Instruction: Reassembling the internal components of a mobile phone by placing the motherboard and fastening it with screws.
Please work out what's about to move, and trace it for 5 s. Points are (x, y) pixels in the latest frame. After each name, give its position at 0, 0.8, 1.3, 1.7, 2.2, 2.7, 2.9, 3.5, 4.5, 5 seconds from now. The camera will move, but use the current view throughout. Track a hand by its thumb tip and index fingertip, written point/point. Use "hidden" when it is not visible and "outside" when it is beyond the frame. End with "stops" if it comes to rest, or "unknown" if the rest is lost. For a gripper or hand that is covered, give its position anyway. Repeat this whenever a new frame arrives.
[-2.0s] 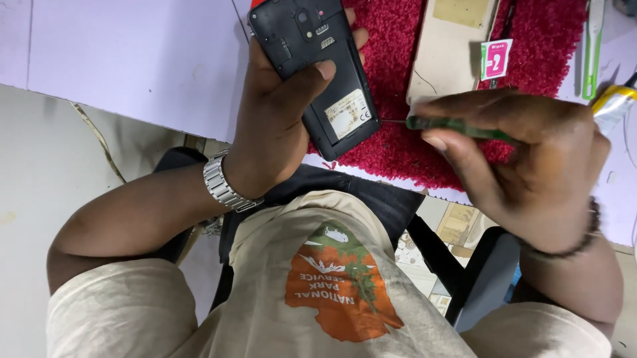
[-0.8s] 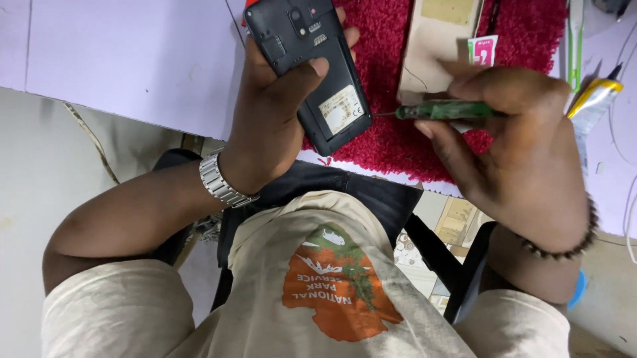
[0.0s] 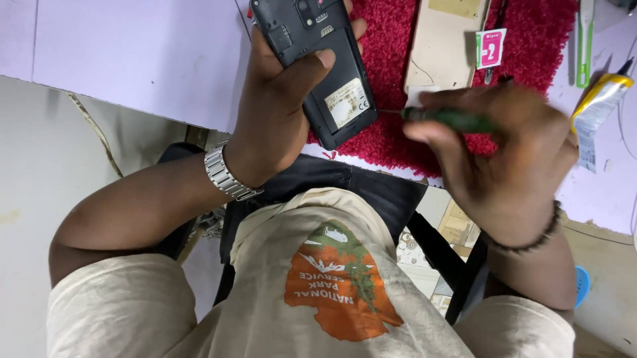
black mobile phone: (314, 62) (322, 54) (322, 50) (321, 50) (326, 54) (333, 60) (330, 61) (331, 61) (333, 61) (328, 59)
green precision screwdriver: (468, 121) (545, 16) (544, 34) (543, 53) (542, 85) (417, 96) (413, 90) (444, 55) (430, 51) (401, 39)
left hand: (330, 56)/(323, 1) (336, 57)/outside (338, 54)/outside (336, 54)/outside (322, 53)/(291, 3) (270, 16)/outside (270, 13)/outside (276, 19)/outside (282, 22)/outside (275, 19)/outside
right hand: (409, 128)/(435, 108) outside unknown

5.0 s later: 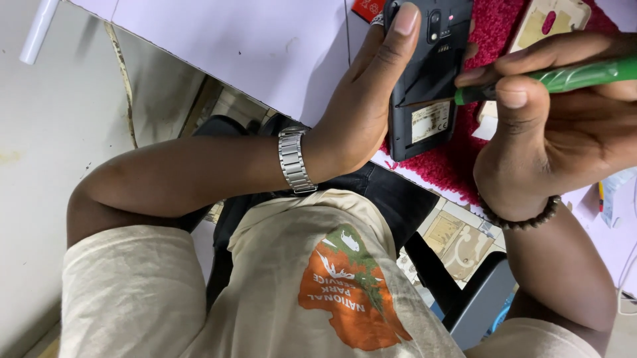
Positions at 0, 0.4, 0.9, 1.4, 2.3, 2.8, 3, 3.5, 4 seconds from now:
black mobile phone: (428, 75) (430, 76) (426, 75) (422, 72) (422, 64) (424, 62) (419, 69) stops
green precision screwdriver: (557, 81) (555, 84) (525, 133) (473, 126) (451, 115) (480, 111) (464, 115) (457, 118) hidden
left hand: (407, 25)/outside (409, 22)/outside (403, 17)/outside (394, 19)/outside (394, 13)/outside (392, 9)/outside (386, 11)/outside (391, 11)/outside (390, 22)/outside
right hand: (522, 69)/(521, 75) (510, 77)/(548, 71) (461, 119)/(594, 109) (432, 145)/(465, 98) (421, 114)/(428, 75) (443, 113)/(480, 74) (399, 132)/(466, 77) (392, 124)/(476, 129) outside/(569, 208)

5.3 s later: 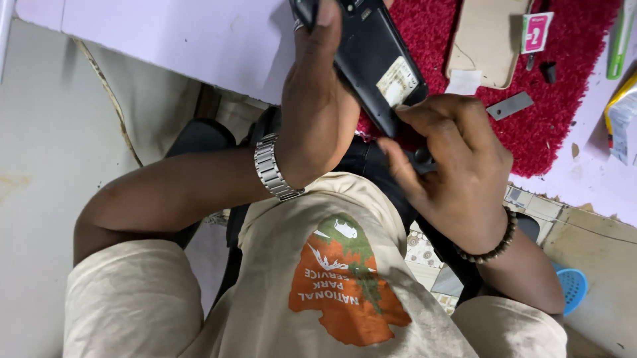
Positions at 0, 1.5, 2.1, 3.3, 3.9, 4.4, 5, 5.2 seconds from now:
black mobile phone: (364, 48) (369, 56) (353, 67) (353, 70) (354, 70) (342, 72) stops
green precision screwdriver: (423, 157) (401, 164) (391, 169) (392, 171) (443, 153) (445, 138) (448, 113) (443, 112)
left hand: (325, 16)/outside (389, 60)/(357, 28) (377, 113)/(355, 122) (386, 128)/(362, 115) (384, 115)/(349, 111) (348, 108)/(348, 111) (357, 110)/(352, 111) (358, 110)/(354, 109)
right hand: (382, 139)/(406, 110) (399, 138)/(412, 119) (397, 134)/(401, 122) (389, 137)/(398, 122) (415, 135)/(425, 119) unknown

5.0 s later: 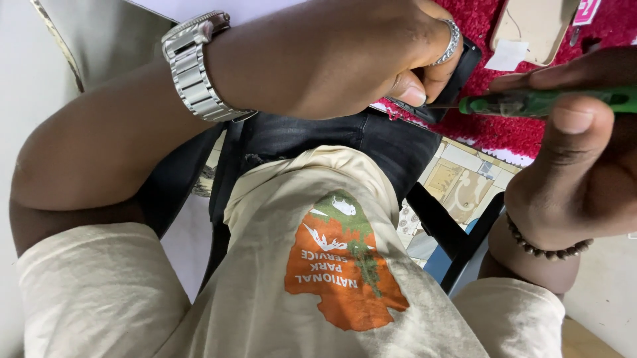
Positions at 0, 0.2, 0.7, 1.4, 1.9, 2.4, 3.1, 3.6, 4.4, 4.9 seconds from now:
green precision screwdriver: (557, 102) (556, 101) (532, 135) (538, 134) (536, 128) (538, 119) (559, 113) (558, 113) (488, 126) (520, 126)
right hand: (577, 101)/(555, 97) (573, 97)/(547, 81) (501, 134)/(557, 88) (496, 159)/(559, 98) (509, 141)/(539, 99) (521, 134)/(547, 90) (556, 100)/(570, 87) (547, 100)/(568, 98) (475, 147)/(488, 131) (491, 144)/(526, 97)

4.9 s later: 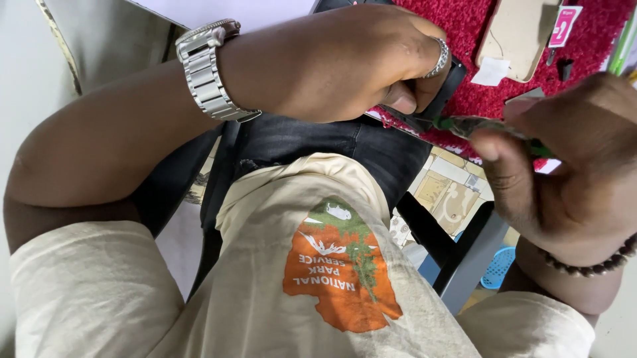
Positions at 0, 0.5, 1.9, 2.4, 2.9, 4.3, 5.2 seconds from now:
black mobile phone: (378, 56) (381, 55) (401, 77) (403, 75) (404, 76) (406, 73) (410, 68)
green precision screwdriver: (503, 134) hidden hidden (530, 180) (500, 169) (565, 169) hidden
left hand: (415, 104)/(410, 105) (409, 106)/(400, 102) (402, 113)/(463, 72) (395, 104)/(466, 70) (410, 105)/(468, 80) (401, 113)/(462, 82) (419, 124)/(403, 127)
right hand: (476, 151)/(507, 109) (583, 164)/(551, 164) unknown

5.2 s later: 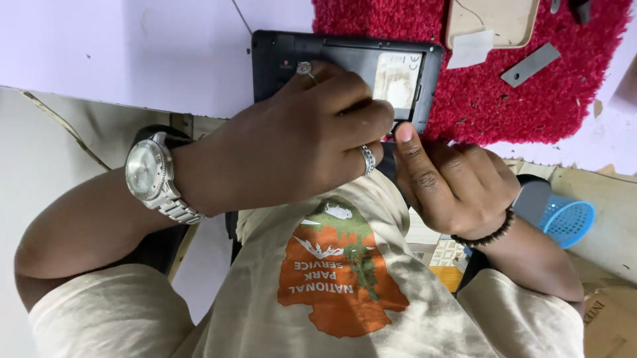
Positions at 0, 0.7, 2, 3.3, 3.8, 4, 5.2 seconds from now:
green precision screwdriver: hidden hidden (451, 143) (460, 150) (456, 151) (445, 162) hidden
left hand: (369, 139)/(351, 144) (373, 140)/(379, 127) (369, 129)/(341, 145) (362, 131)/(341, 138) (362, 139)/(353, 136) (367, 142)/(383, 129) (369, 132)/(336, 148)
right hand: (406, 140)/(405, 131) (396, 149)/(404, 134) (402, 137)/(413, 120) (401, 148)/(409, 124) (402, 148)/(409, 127) (398, 147)/(411, 132) (396, 147)/(403, 133)

